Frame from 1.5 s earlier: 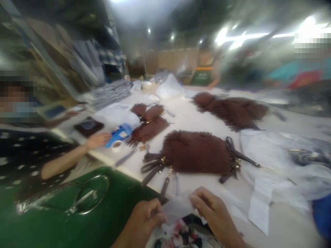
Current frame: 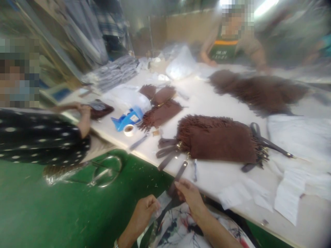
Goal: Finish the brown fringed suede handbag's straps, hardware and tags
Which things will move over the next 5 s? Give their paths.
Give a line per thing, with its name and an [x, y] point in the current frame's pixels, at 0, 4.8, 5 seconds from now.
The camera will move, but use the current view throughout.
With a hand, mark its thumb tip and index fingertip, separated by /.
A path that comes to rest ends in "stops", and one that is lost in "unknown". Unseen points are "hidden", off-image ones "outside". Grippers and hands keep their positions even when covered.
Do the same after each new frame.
translucent plastic strap sleeve: [159, 207] [167, 195] [166, 197]
left hand: [160, 202]/[158, 210] [174, 178]/[172, 184] [173, 181]/[170, 187]

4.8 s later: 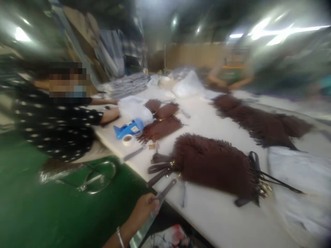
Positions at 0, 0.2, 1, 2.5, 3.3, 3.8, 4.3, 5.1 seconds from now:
translucent plastic strap sleeve: [150, 217] [148, 219] [147, 217] [163, 203] [168, 202] [166, 186] [168, 186] [175, 183]
left hand: [161, 199]/[157, 205] [159, 203]/[155, 208] [158, 204]/[154, 211] [179, 185]/[178, 187] [179, 184]/[176, 191] [172, 182]/[169, 187] [172, 184]/[170, 186] [178, 177]/[178, 183]

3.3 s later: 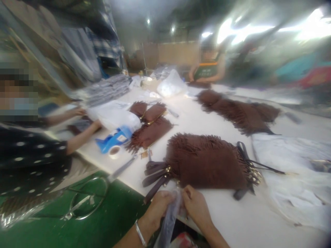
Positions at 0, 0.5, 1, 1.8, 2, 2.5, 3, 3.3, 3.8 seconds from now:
translucent plastic strap sleeve: [170, 217] [164, 199] [166, 198] [174, 192] [174, 192] [165, 221] [166, 224] [163, 222] [163, 221]
left hand: [178, 194]/[176, 202] [170, 192]/[168, 198] [171, 195]/[169, 197] [176, 185]/[177, 192] [175, 185]/[177, 193] [180, 180]/[179, 187] [179, 192]/[176, 193] [177, 191]/[175, 193] [176, 192]/[173, 193]
right hand: [183, 190]/[183, 198] [184, 188]/[178, 180] [182, 185]/[178, 185] [184, 185]/[178, 179] [183, 188]/[178, 180] [183, 183]/[181, 185] [183, 183]/[180, 182] [186, 198]/[179, 194] [181, 193]/[179, 195]

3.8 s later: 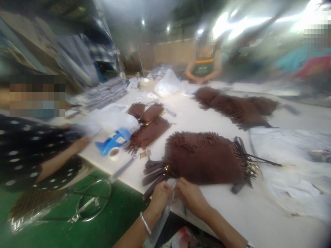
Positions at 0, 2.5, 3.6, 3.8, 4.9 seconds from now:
left hand: [174, 189]/[171, 190] [174, 192]/[171, 191] [170, 197]/[172, 193] [170, 198]/[172, 193] [173, 189]/[171, 194]
right hand: [178, 190]/[177, 192] [244, 220]/[239, 216] [175, 190]/[171, 195] [175, 191]/[171, 190] [179, 194]/[171, 189]

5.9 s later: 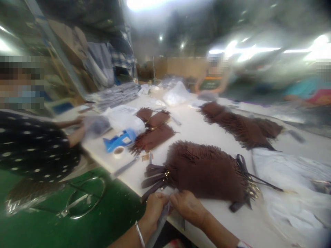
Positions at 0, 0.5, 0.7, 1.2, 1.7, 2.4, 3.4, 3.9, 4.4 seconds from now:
brown fringed suede handbag: [206, 172] [206, 172] [206, 172] [206, 172] [206, 172] [206, 172] [206, 172] [206, 166] [202, 160]
translucent plastic strap sleeve: [161, 222] [159, 225] [157, 226] [161, 229] [164, 231] [162, 220] [160, 209] [160, 203] [161, 202]
right hand: [174, 202]/[174, 204] [178, 200]/[175, 201] [178, 199]/[175, 200] [178, 200]/[176, 202] [177, 198]/[176, 200] [177, 197]/[174, 198] [184, 204]/[186, 196] [205, 187]/[205, 180] [221, 170]/[221, 179]

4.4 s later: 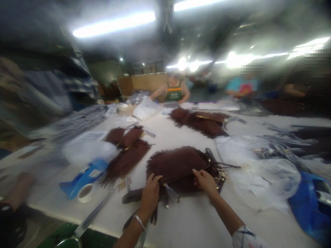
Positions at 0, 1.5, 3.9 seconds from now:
brown fringed suede handbag: [177, 166] [178, 164] [187, 162]
translucent plastic strap sleeve: [144, 234] [146, 219] hidden
left hand: [157, 184]/[161, 176] [172, 178]/[174, 174] outside
right hand: [193, 170]/[196, 178] [189, 176]/[189, 167] outside

